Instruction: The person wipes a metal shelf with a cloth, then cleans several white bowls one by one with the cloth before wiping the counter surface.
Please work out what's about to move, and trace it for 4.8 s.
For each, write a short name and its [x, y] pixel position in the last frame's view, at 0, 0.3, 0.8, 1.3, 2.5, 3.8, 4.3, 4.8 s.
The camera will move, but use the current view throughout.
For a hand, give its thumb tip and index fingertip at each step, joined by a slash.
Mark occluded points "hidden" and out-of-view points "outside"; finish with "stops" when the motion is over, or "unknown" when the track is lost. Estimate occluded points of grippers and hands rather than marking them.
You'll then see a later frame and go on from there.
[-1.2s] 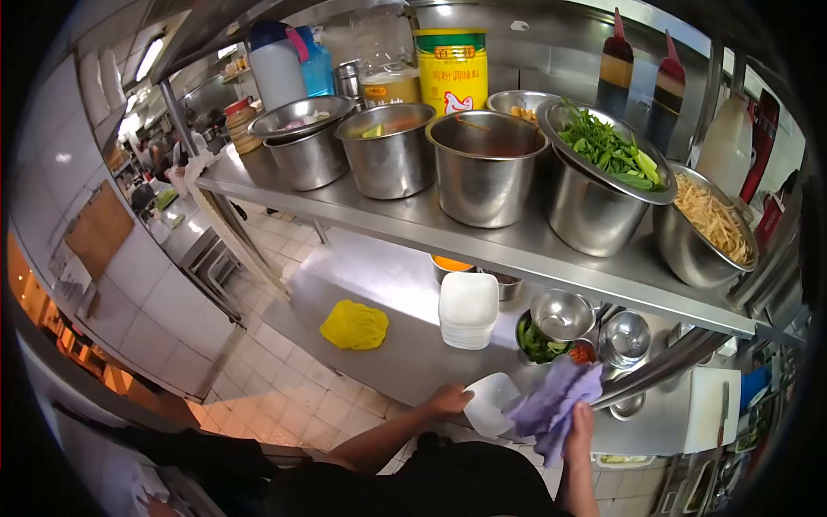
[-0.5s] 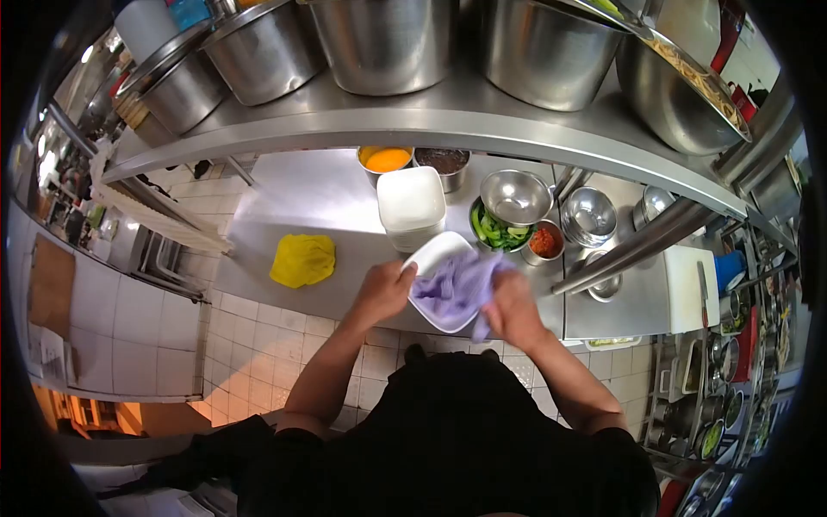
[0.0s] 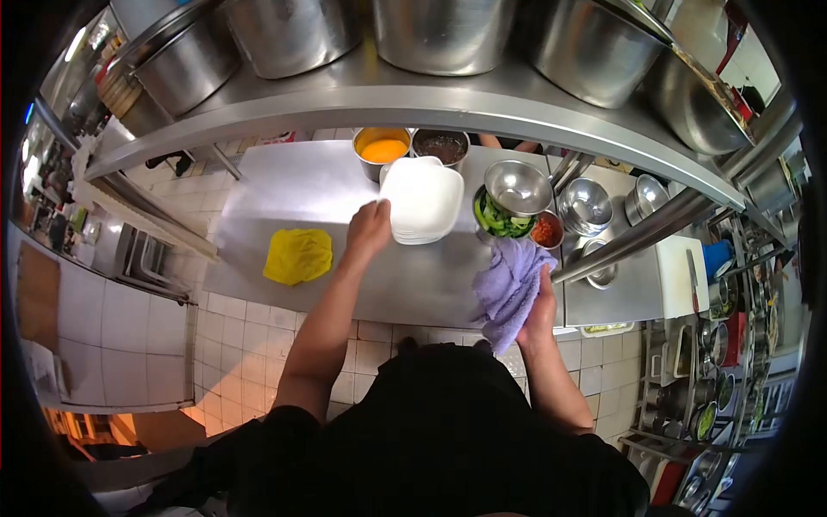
purple cloth: [509, 287] [504, 299] [491, 270] [468, 315] [351, 291] hidden hidden [96, 49]
left hand: [385, 195]/[383, 212] [394, 197]/[382, 220] [467, 288]/[449, 263] [451, 308]/[465, 281] [246, 366]/[274, 339] unknown
right hand: [546, 261]/[515, 249] [544, 273]/[510, 258] [509, 273]/[488, 248] [513, 278]/[482, 262] [383, 350]/[368, 336] unknown

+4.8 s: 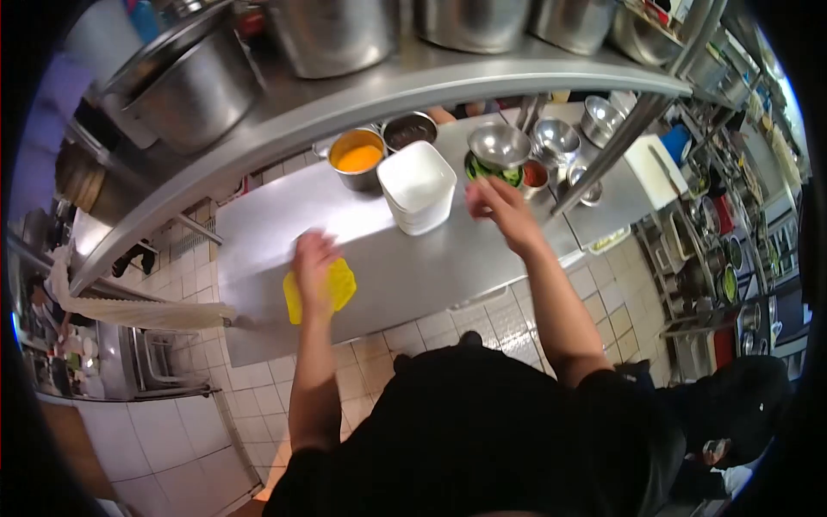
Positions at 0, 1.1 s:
left hand: [306, 242]/[315, 229] [385, 163]/[387, 158]
right hand: [481, 179]/[468, 189] [424, 157]/[438, 154]

